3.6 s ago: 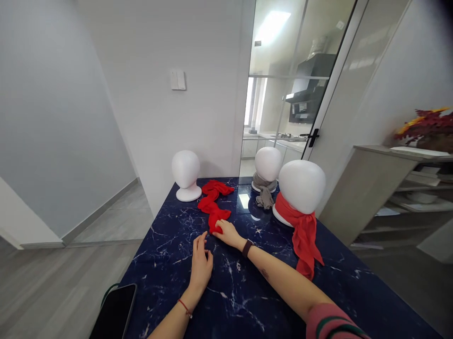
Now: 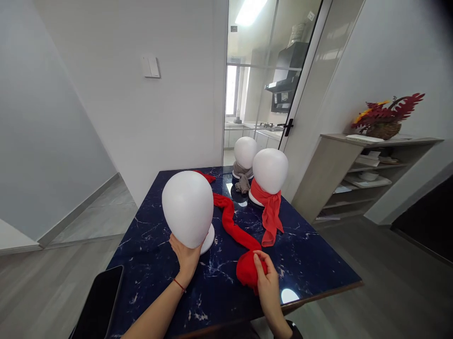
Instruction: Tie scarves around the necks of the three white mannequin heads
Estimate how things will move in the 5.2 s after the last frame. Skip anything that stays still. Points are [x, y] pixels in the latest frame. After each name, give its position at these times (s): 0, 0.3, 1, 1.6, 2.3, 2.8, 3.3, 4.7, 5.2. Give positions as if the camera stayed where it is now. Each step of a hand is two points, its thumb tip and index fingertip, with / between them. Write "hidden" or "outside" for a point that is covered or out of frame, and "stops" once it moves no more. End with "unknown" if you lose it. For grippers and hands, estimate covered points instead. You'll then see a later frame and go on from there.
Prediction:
bright red scarf: [242, 239] [240, 241] [209, 266] [223, 269] [207, 281] [240, 267] [241, 242] [212, 165] [228, 226]
left hand: [204, 234]/[174, 225] [205, 233]/[174, 228] [199, 295]/[199, 293] [182, 296]/[187, 273] [148, 265]/[152, 268] [159, 319]/[183, 271] [226, 282]/[224, 230] [129, 179]/[132, 177] [148, 249]/[152, 247]
right hand: [256, 256]/[252, 253] [231, 267]/[230, 260] outside [234, 269]/[226, 265] [256, 273]/[255, 278] [295, 209]/[269, 209] [255, 188]/[232, 175] [249, 153]/[249, 151] [229, 226]/[225, 220]

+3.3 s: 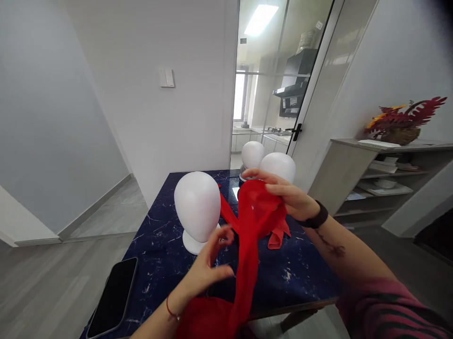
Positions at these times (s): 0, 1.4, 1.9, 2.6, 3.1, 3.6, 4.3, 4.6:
bright red scarf: [249, 235] [221, 167] [236, 226] [234, 260] [230, 262] [227, 260] [215, 270] [216, 270]
left hand: [234, 272]/[232, 227] [147, 178]/[150, 176] [161, 243]/[165, 241] [190, 261]/[181, 253] [186, 255]/[196, 249] [196, 253]/[203, 250] [205, 290]/[207, 257] [209, 273]/[216, 271]
right hand: [262, 187]/[241, 176] [257, 157]/[257, 155] [237, 225]/[233, 220] [231, 251]/[230, 241] [227, 252]/[224, 250] [228, 258]/[225, 257] [210, 271]/[202, 277] [212, 269]/[205, 281]

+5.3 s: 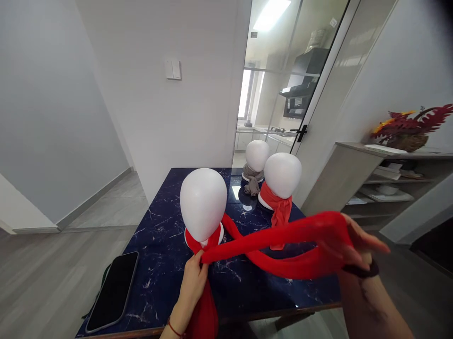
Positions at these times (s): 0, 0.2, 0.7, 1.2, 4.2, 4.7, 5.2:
bright red scarf: [244, 245] [227, 223] [196, 251] [194, 250] [204, 257] [201, 253] [202, 250]
left hand: [208, 256]/[212, 260] [202, 252]/[210, 265] [186, 242]/[203, 248] [196, 249]/[183, 243] [193, 259]/[203, 250] [196, 250]/[207, 254] [205, 254]/[208, 249]
right hand: [374, 231]/[320, 222] [297, 176]/[280, 179] [183, 152]/[185, 156] [230, 180]/[232, 183] [278, 221]/[266, 204] [191, 162]/[200, 167] [250, 233]/[248, 232]

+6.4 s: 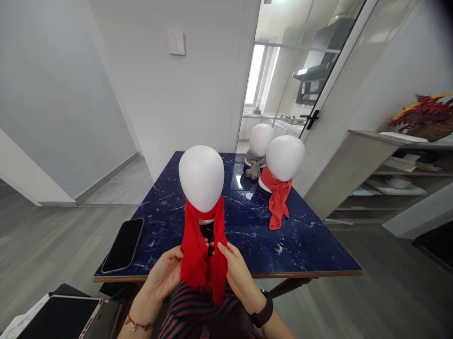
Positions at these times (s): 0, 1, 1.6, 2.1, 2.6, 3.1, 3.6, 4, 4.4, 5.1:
bright red scarf: [198, 240] [211, 235] [215, 237] [210, 235] [212, 234] [215, 232] [213, 233] [211, 235] [212, 230] [205, 218]
left hand: [188, 257]/[203, 242] [217, 251]/[219, 236] [216, 250]/[218, 232] [211, 232]/[212, 232] [216, 230]/[214, 232] [215, 231]/[213, 227] [207, 234]/[202, 225] [213, 231]/[199, 221] [213, 229]/[199, 218] [170, 240]/[171, 238]
right hand: [218, 243]/[213, 242] [221, 245]/[219, 235] [230, 243]/[223, 238] [223, 257]/[218, 247] [212, 259]/[216, 239] [227, 224]/[224, 222] [216, 222]/[212, 219] [210, 223]/[209, 229] [210, 232]/[220, 230] [225, 200]/[225, 205]

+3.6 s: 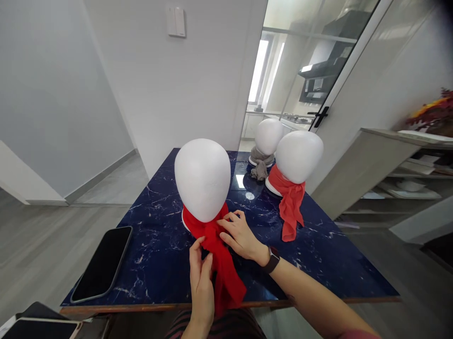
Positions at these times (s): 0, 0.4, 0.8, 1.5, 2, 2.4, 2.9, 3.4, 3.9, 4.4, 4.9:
white mannequin head: [202, 184] [202, 184] [202, 184] [202, 184] [202, 184] [202, 184] [202, 184] [213, 172] [371, 201] [340, 196] [347, 200]
bright red scarf: [214, 245] [213, 247] [214, 241] [206, 226] [213, 241] [213, 242] [350, 271] stops
left hand: [209, 251]/[203, 239] [216, 247]/[199, 232] [217, 244]/[199, 229] [162, 255]/[164, 253] [218, 254]/[220, 267] [214, 248]/[208, 246] [181, 230]/[176, 214] [201, 224]/[195, 207] [322, 256]/[312, 227] [315, 240]/[306, 220] [320, 246]/[311, 224]
right hand: [220, 235]/[215, 231] [213, 237]/[212, 244] [213, 250]/[226, 246] [231, 207]/[231, 212] [225, 245]/[229, 252] [214, 248]/[225, 251] [237, 208]/[234, 203] [235, 209]/[231, 204] [379, 255]/[362, 240] [351, 235]/[337, 230] [360, 241]/[342, 236]

